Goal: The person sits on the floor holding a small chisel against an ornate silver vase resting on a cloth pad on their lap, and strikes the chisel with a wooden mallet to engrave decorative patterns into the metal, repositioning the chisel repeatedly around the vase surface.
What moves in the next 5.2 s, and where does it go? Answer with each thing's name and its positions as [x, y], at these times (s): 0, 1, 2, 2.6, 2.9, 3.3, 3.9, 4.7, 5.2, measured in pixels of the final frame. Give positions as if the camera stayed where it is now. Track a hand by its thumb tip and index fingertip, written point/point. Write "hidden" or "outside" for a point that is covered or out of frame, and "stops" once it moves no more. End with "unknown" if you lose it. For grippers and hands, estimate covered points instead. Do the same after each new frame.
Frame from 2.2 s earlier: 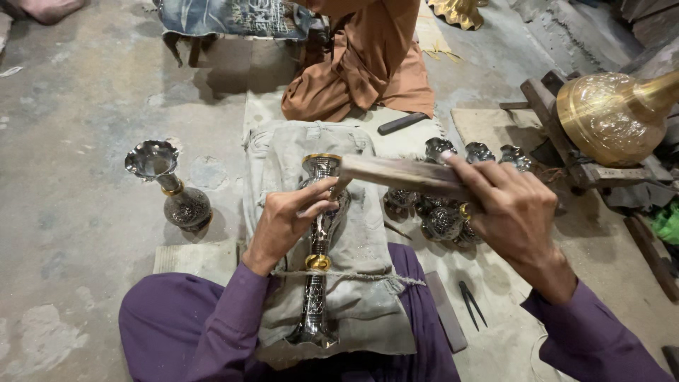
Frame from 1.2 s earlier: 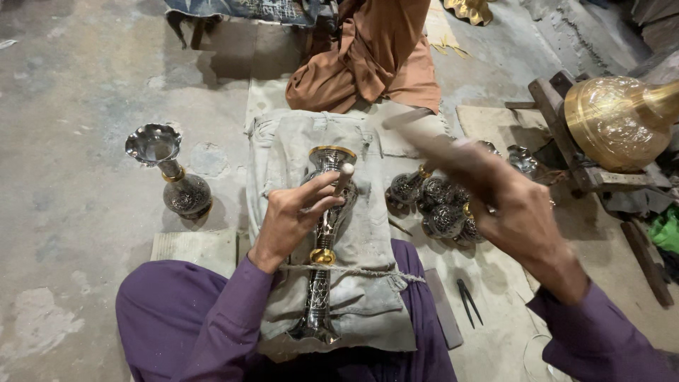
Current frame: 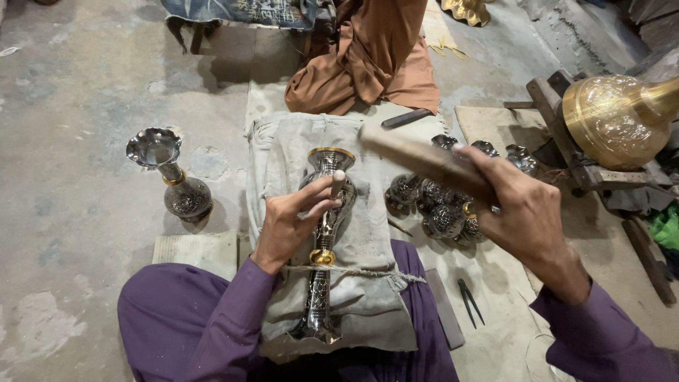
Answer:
flat wooden mallet stick: [446, 168] [444, 153] [433, 164] [441, 170] [443, 169] [443, 148] [437, 176] [427, 176] [424, 190]
right hand: [473, 190]/[463, 143] [466, 183]/[453, 143] [473, 178]/[454, 139] [467, 172]/[438, 145] [466, 171]/[447, 139] [463, 182]/[446, 138] [464, 184]/[443, 149] [448, 197]/[437, 150] [457, 205]/[425, 165]

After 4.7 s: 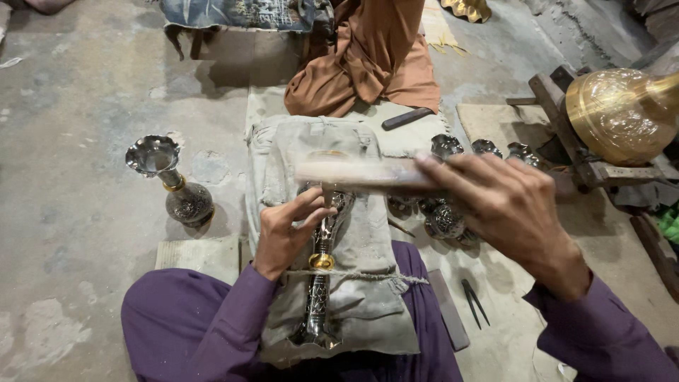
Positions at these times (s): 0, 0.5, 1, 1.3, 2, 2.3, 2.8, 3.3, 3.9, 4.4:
flat wooden mallet stick: [424, 178] [422, 192] [420, 189] [433, 183] [454, 253] [428, 208] [419, 217] [448, 205] [448, 216] [446, 209]
small engraving chisel: [327, 199] [329, 204] [334, 191] [332, 196] [325, 180] [353, 196] [351, 211] stops
left hand: [325, 211]/[323, 184] [325, 210]/[324, 186] [332, 203]/[330, 173] [331, 205]/[329, 181] [325, 207]/[325, 173] [346, 217]/[353, 186] [346, 220]/[353, 193] stops
right hand: [447, 199]/[434, 152] [456, 206]/[423, 167] [448, 207]/[430, 169] [455, 200]/[445, 162] [374, 297]/[387, 283] [420, 271]/[424, 251] [430, 239]/[440, 205] [456, 228]/[472, 191] [459, 229]/[460, 201] [462, 217]/[465, 195]

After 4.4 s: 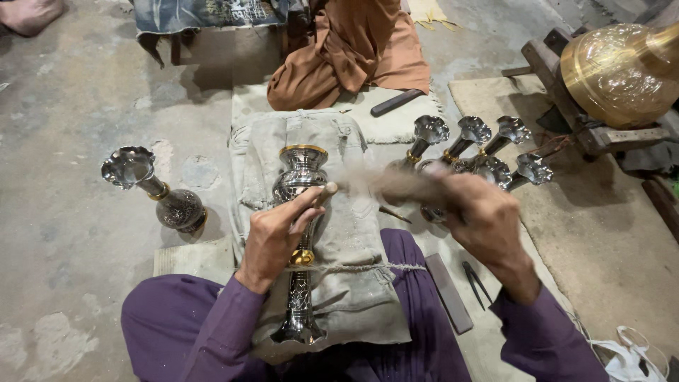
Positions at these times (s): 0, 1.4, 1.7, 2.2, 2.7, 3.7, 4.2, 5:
flat wooden mallet stick: [419, 188] [418, 178] [414, 175] [431, 170] [457, 125] [410, 145] [413, 154] [411, 156]
right hand: [438, 194]/[434, 171] [434, 193]/[425, 160] [442, 180]/[426, 155] [434, 184]/[414, 157] [426, 176]/[434, 136] [422, 175]/[430, 126] [433, 181]/[433, 137] [431, 176]/[428, 136]

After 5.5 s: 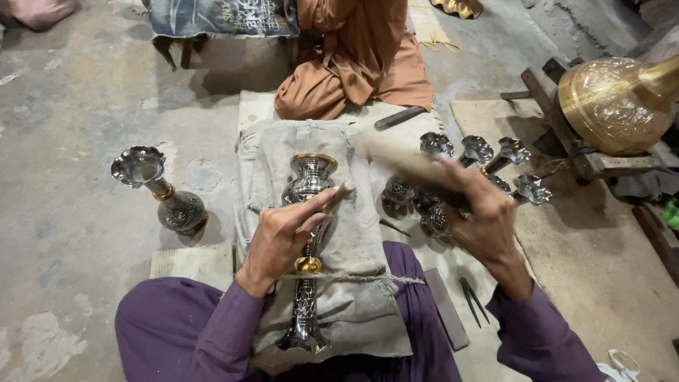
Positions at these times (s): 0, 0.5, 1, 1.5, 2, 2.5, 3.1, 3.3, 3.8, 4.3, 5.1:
flat wooden mallet stick: [426, 172] [426, 184] [428, 183] [428, 188] [443, 180] [443, 172] [419, 186] [461, 156] [436, 170] [460, 147] [428, 183]
right hand: [448, 190]/[446, 156] [447, 199]/[446, 167] [454, 204]/[447, 163] [456, 200]/[437, 166] [445, 205]/[433, 170] [448, 199]/[450, 160] [447, 200]/[429, 170] [440, 196]/[447, 165] [442, 201]/[449, 159] [443, 196]/[451, 165] [451, 201]/[445, 167]

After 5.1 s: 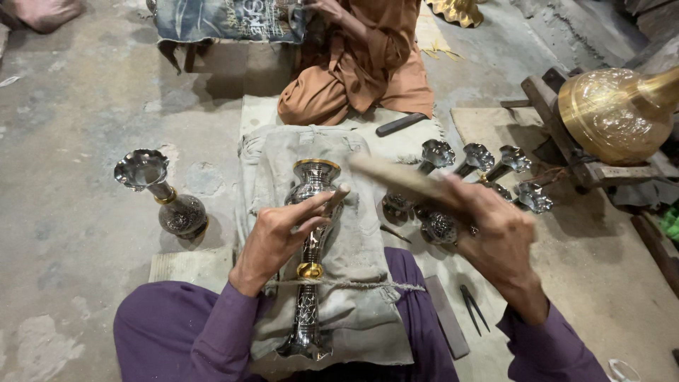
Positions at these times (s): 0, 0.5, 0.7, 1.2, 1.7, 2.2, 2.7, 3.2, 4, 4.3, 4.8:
flat wooden mallet stick: [430, 191] [402, 233] [319, 330] [336, 362] [457, 261] [403, 175] [409, 155] [418, 150] [408, 137] [407, 137] [401, 119]
small engraving chisel: [332, 202] [245, 222] [268, 264] [278, 273] [268, 186] [306, 169] [312, 172] stops
left hand: [326, 222]/[330, 188] [269, 237]/[250, 211] [286, 289]/[267, 255] [296, 294]/[279, 265] [280, 206]/[267, 176] [313, 194]/[307, 162] stops
right hand: [453, 209]/[447, 176] [395, 290]/[405, 240] [349, 361]/[339, 325] [322, 366]/[310, 349] [380, 292]/[400, 273] [417, 227]/[421, 186] [441, 179]/[425, 140] [444, 154]/[416, 118] [444, 151]/[419, 113] [449, 147]/[418, 111] [443, 150]/[419, 113]

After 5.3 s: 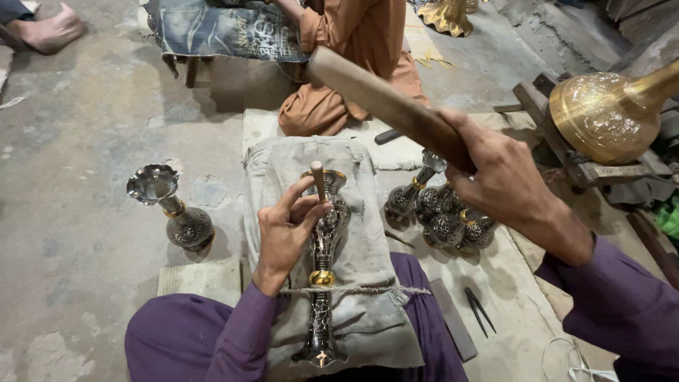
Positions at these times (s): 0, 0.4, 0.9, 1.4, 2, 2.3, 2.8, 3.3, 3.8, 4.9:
flat wooden mallet stick: [403, 114] [434, 156] [411, 138] [417, 150] [436, 157] [418, 148] [435, 159] [419, 113] [422, 134] [418, 146]
right hand: [456, 159]/[430, 119] [456, 157]/[433, 127] [450, 159]/[428, 132] [450, 165]/[433, 134] [451, 161]/[432, 133] [454, 161]/[440, 126] [458, 163]/[438, 132] [455, 159]/[434, 127] [446, 161]/[438, 127] [453, 183]/[433, 148]

